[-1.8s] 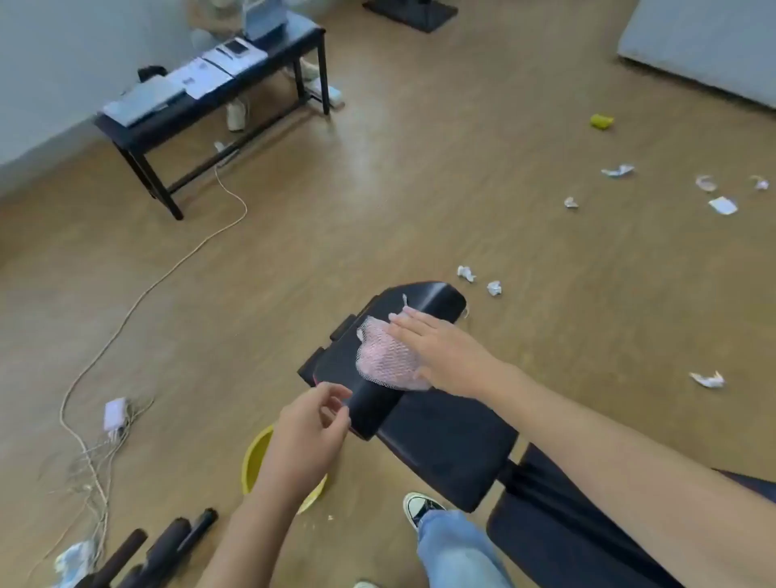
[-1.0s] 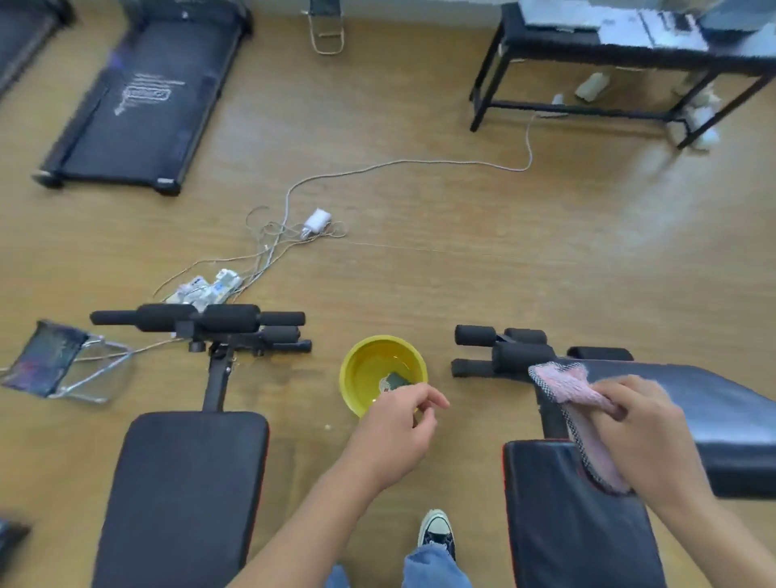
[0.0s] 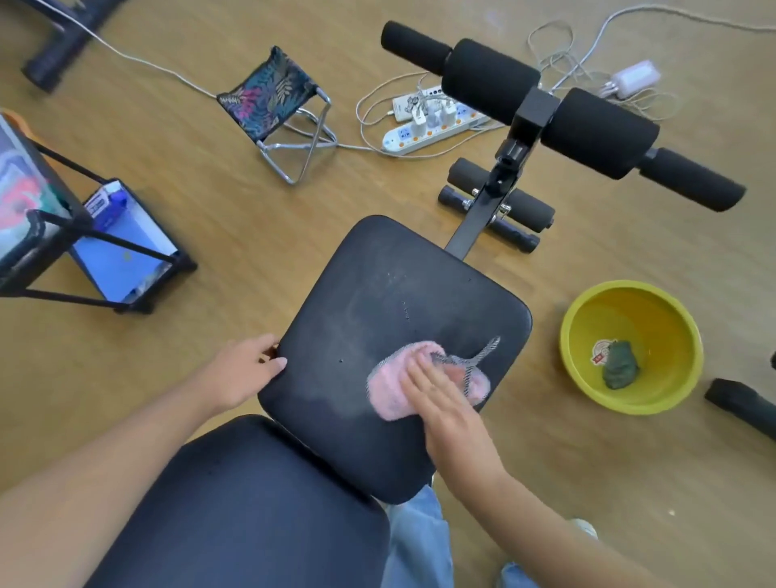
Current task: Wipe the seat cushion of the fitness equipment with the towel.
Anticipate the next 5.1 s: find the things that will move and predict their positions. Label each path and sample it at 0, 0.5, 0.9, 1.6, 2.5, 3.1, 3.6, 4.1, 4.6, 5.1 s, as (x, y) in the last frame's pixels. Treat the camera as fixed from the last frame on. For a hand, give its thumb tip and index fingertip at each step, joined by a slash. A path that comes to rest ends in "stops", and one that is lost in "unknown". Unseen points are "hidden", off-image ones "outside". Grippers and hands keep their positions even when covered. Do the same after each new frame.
pink towel: (412, 379) (511, 319) (432, 371) (481, 270) (380, 470) (373, 445) (321, 454) (317, 424) (310, 386) (367, 399)
left hand: (277, 361)/(289, 352) (297, 373)/(299, 353) (295, 371)/(299, 350) (293, 370)/(298, 351) (293, 373)/(300, 347) (294, 372)/(302, 349) (294, 371)/(298, 338) (297, 371)/(291, 336) (294, 371)/(296, 343) (299, 370)/(302, 344)
right hand: (446, 398)/(410, 370) (530, 349)/(515, 316) (466, 392)/(439, 381) (509, 308)/(482, 262) (407, 481)/(396, 476) (402, 444)/(395, 446) (346, 466)/(340, 450) (331, 450)/(317, 441) (334, 407)/(312, 385) (376, 368)/(370, 363)

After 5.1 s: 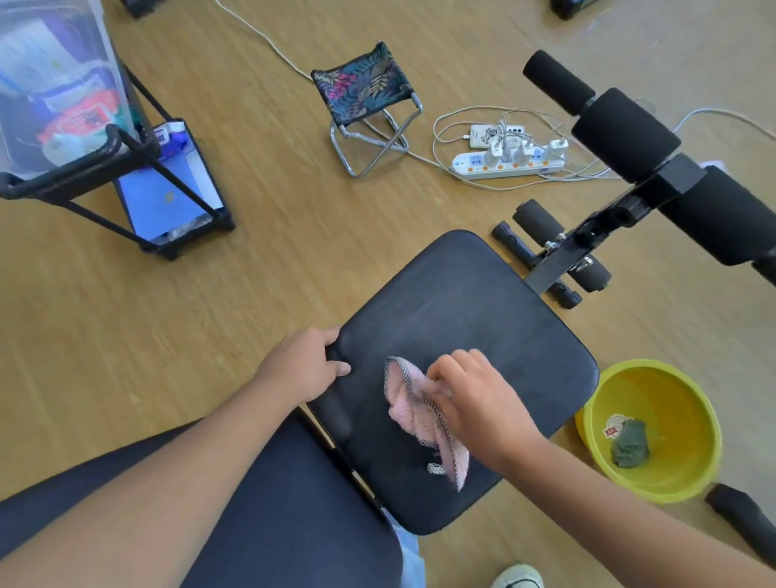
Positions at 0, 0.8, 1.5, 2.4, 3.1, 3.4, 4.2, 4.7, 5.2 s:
pink towel: (421, 416) (442, 370) (430, 483) (342, 448) (299, 419) (329, 321) (293, 412) (360, 316) (454, 235)
left hand: (347, 365)/(354, 338) (343, 365)/(354, 335) (343, 364)/(343, 327) (342, 365)/(351, 340) (270, 362)/(307, 348) (278, 353)/(315, 344) (269, 355)/(289, 360) (284, 370)/(304, 352) (289, 365)/(307, 335)
right hand: (437, 386)/(434, 379) (458, 398)/(461, 402) (462, 450)/(469, 470) (390, 442)/(387, 457) (347, 421)/(329, 430) (366, 350)/(352, 350) (316, 417)/(322, 434) (372, 371)/(356, 365) (474, 280)/(461, 272)

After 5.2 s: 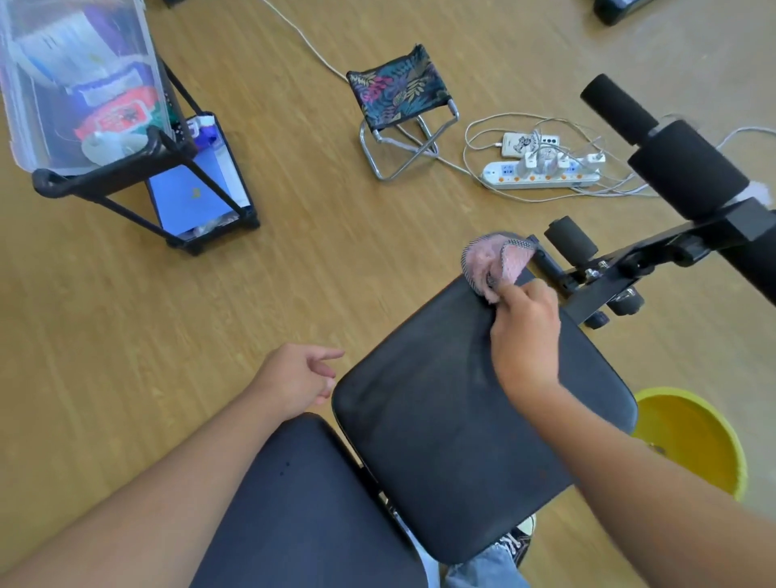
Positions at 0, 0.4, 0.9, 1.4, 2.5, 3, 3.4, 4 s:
pink towel: (497, 262) (354, 393) (326, 435) (376, 482) (349, 341) (389, 310) (499, 248) (467, 248)
left hand: (322, 384)/(340, 353) (309, 375)/(331, 360) (318, 363)/(333, 367) (313, 373)/(343, 367) (329, 394)/(335, 380) (356, 377)/(356, 359) (364, 381)/(367, 353) (364, 382)/(365, 356)
right hand: (515, 310)/(502, 300) (390, 391)/(395, 408) (364, 454)/(371, 468) (411, 503)/(420, 521) (385, 357)/(357, 347) (425, 312)/(413, 327) (530, 265)/(523, 271) (520, 265)/(496, 262)

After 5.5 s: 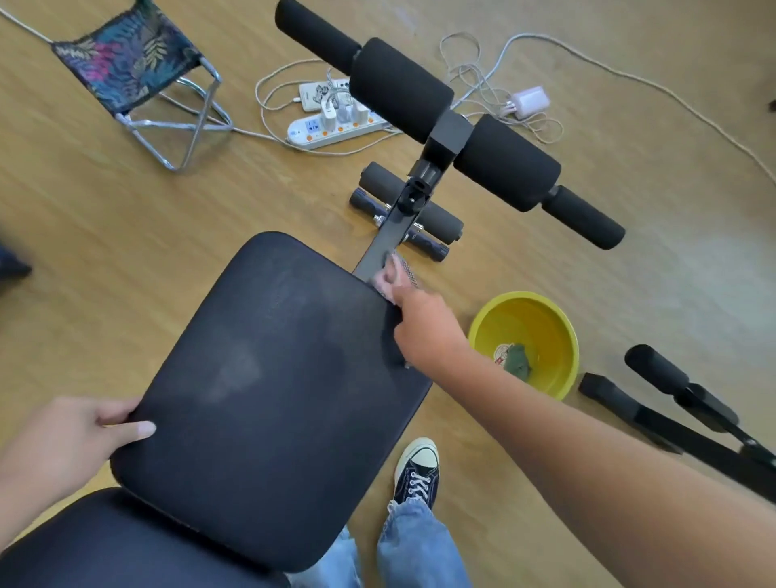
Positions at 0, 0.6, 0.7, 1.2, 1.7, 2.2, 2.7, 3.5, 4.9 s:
pink towel: (393, 280) (415, 425) (452, 351) (334, 556) (374, 507) (128, 476) (105, 485) (88, 470) (279, 430)
left hand: (136, 440)/(134, 413) (153, 432)/(151, 406) (152, 429)/(153, 405) (152, 425)/(141, 396) (152, 423)/(142, 397) (79, 378)/(133, 416) (79, 371)/(147, 409) (79, 377)/(135, 417) (138, 433)/(145, 426)
right hand: (419, 321)/(397, 305) (419, 433)/(406, 440) (449, 362)/(439, 370) (347, 545)/(341, 547) (376, 514)/(382, 537) (194, 504)/(167, 489) (172, 487)/(148, 462) (135, 505)/(119, 452) (335, 487)/(315, 464)

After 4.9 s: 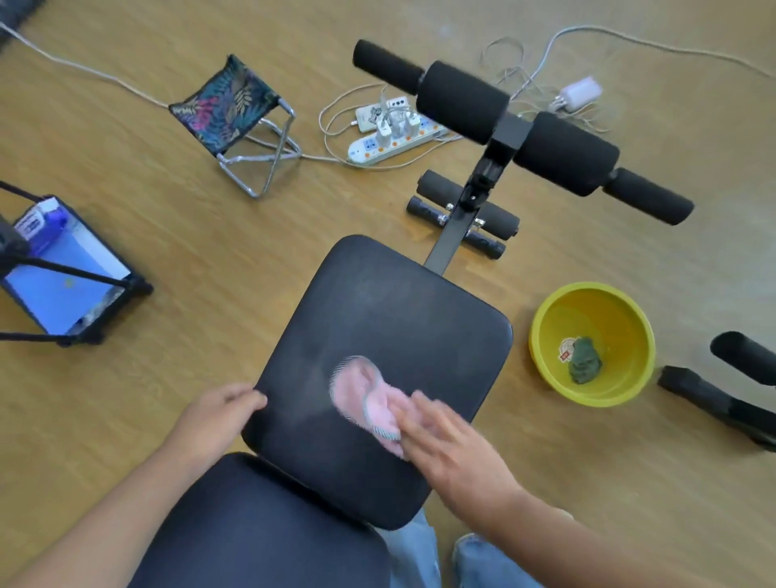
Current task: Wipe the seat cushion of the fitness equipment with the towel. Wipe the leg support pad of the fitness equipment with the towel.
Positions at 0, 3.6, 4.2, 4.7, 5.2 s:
pink towel: (370, 402) outside outside outside outside
left hand: (263, 401)/(267, 396) outside outside outside outside
right hand: (422, 452)/(402, 432) outside outside outside outside

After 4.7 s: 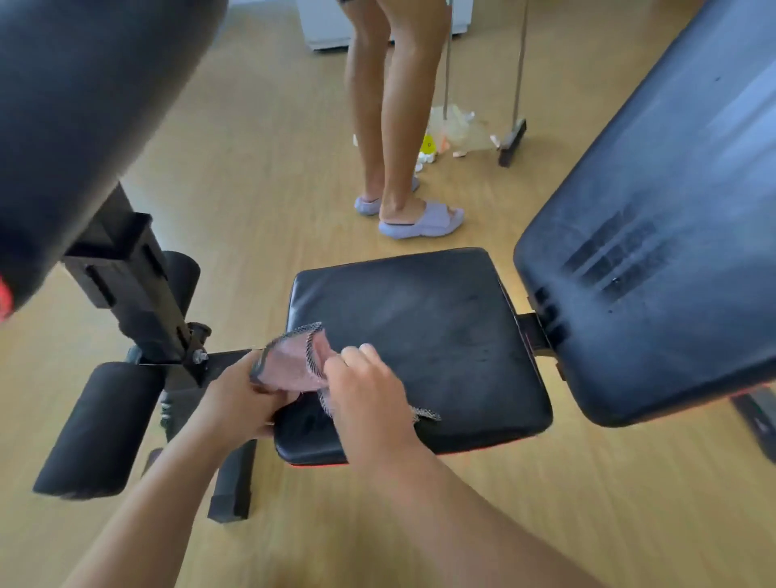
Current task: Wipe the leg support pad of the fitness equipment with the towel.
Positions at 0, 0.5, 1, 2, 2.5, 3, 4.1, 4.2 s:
pink towel: (297, 363) (473, 317) (468, 324) (268, 387) (409, 329) (447, 293) (428, 269) (484, 260)
left hand: (296, 393)/(293, 368) (298, 389)/(288, 372) (297, 391)/(292, 373) (275, 425)/(284, 414) (276, 422)/(281, 387) (266, 432)/(274, 401) (306, 435)/(297, 407) (302, 432)/(293, 406)
right hand: (348, 403)/(334, 386) (484, 368)/(494, 351) (504, 368)/(497, 361) (282, 439)/(280, 439) (427, 375)/(416, 375) (473, 327)/(463, 328) (462, 296)/(458, 296) (511, 290)/(501, 287)

